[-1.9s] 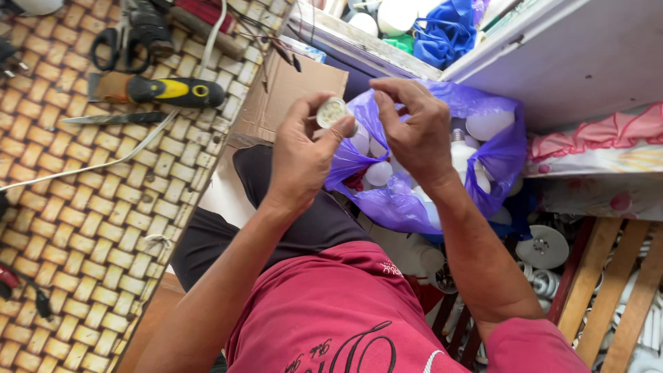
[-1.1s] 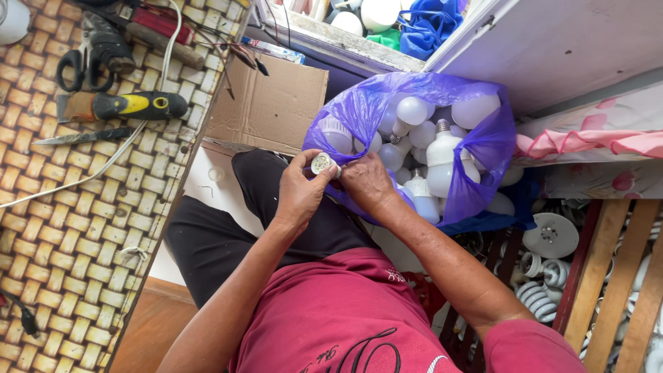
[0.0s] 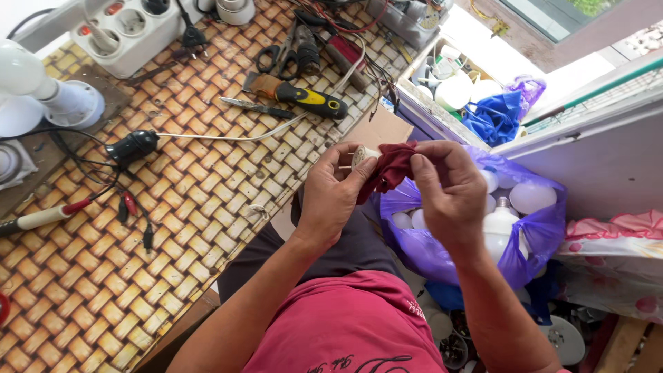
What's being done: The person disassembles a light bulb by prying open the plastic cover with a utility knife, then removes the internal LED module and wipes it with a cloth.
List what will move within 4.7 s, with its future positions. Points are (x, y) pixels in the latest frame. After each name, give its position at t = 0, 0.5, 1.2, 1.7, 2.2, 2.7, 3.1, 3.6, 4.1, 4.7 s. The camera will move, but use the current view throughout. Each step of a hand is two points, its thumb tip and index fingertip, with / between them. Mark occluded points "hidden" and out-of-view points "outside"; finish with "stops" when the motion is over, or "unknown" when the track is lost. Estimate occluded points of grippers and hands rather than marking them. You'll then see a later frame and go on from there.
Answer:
small white LED bulb base: (365, 157) (399, 165) (408, 160) (397, 158) (386, 154) (381, 161) (387, 167) (381, 158) (377, 164) (374, 164)
dark red cloth: (391, 166) (405, 172) (413, 165) (402, 167) (397, 151) (396, 150) (395, 162) (393, 161) (384, 164) (379, 166)
left hand: (374, 157)/(366, 147) (407, 166)/(406, 161) (419, 172)/(415, 141) (413, 174)/(406, 155) (400, 165)/(389, 143) (389, 173)/(380, 150) (397, 171)/(391, 158) (391, 162)/(386, 149) (388, 169)/(374, 157) (380, 165)/(371, 156)
right hand: (414, 158)/(413, 151) (408, 179)/(410, 151) (425, 141)/(415, 160) (412, 144)/(407, 166) (410, 148)/(396, 139) (400, 151)/(390, 134) (401, 162)/(391, 140) (390, 171)/(392, 134) (371, 188)/(385, 137) (376, 169)/(390, 151)

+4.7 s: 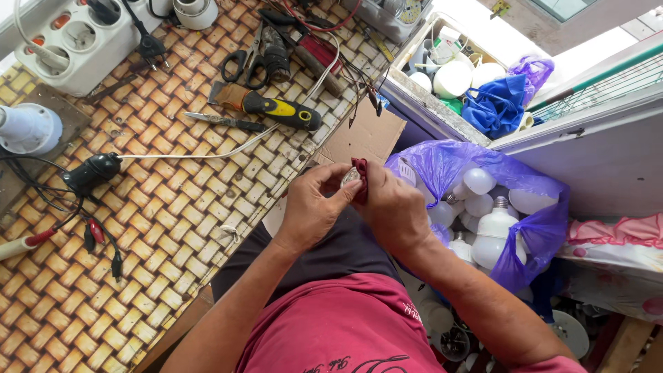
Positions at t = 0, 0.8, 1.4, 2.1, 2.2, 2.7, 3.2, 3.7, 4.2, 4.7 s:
small white LED bulb base: (351, 178) (350, 179) (362, 175) (353, 177) (355, 181) (358, 186) (361, 187) (355, 179) (365, 187) (356, 172)
dark red cloth: (360, 176) (358, 187) (370, 167) (361, 165) (365, 171) (365, 176) (369, 175) (368, 182) (374, 184) (369, 174)
left hand: (357, 180)/(349, 168) (354, 183)/(351, 168) (369, 186)/(361, 160) (367, 185)/(359, 163) (366, 188)/(358, 163) (370, 189)/(365, 171) (372, 194)/(366, 172) (363, 188)/(356, 163) (374, 199)/(367, 173) (365, 183)/(355, 158)
right hand: (355, 181)/(370, 161) (354, 191)/(347, 156) (377, 160)/(364, 152) (373, 178)/(361, 155) (370, 185)/(363, 156) (373, 187)/(367, 160) (375, 183)/(365, 157) (373, 193)/(368, 167) (371, 165)/(357, 176) (373, 164)/(361, 153)

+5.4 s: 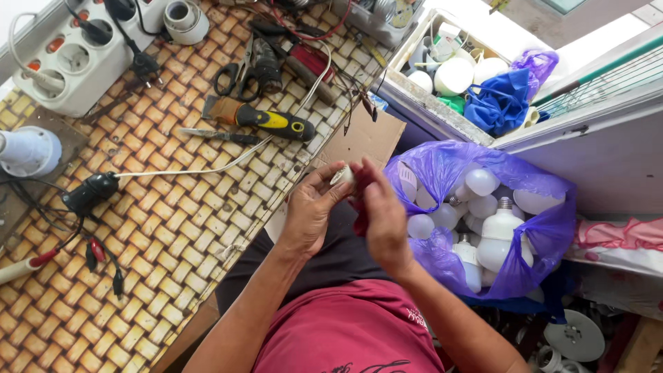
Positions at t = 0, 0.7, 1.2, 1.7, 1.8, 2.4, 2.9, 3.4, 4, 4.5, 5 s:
small white LED bulb base: (343, 177) (353, 182) (349, 176) (341, 173) (345, 175) (350, 179) (350, 180) (356, 178) (360, 182) stops
dark red cloth: (360, 195) (380, 189) (362, 181) (354, 174) (358, 181) (369, 195) (371, 185) (367, 185) (373, 193) (378, 189) (364, 199)
left hand: (351, 187)/(343, 165) (347, 179)/(346, 158) (352, 180)/(349, 163) (351, 178)/(346, 154) (352, 180)/(347, 158) (361, 183)/(356, 156) (362, 187)/(355, 161) (368, 188)/(361, 168) (369, 189)/(367, 175) (370, 196)/(369, 168) (359, 200)/(364, 172)
right hand: (383, 181)/(367, 169) (379, 178)/(376, 173) (364, 181)/(365, 173) (360, 187)/(358, 176) (361, 186)/(359, 174) (375, 191)/(371, 178) (370, 200)/(370, 165) (349, 197)/(357, 162) (364, 196)/(364, 176) (385, 161)/(368, 184) (368, 169)/(368, 174)

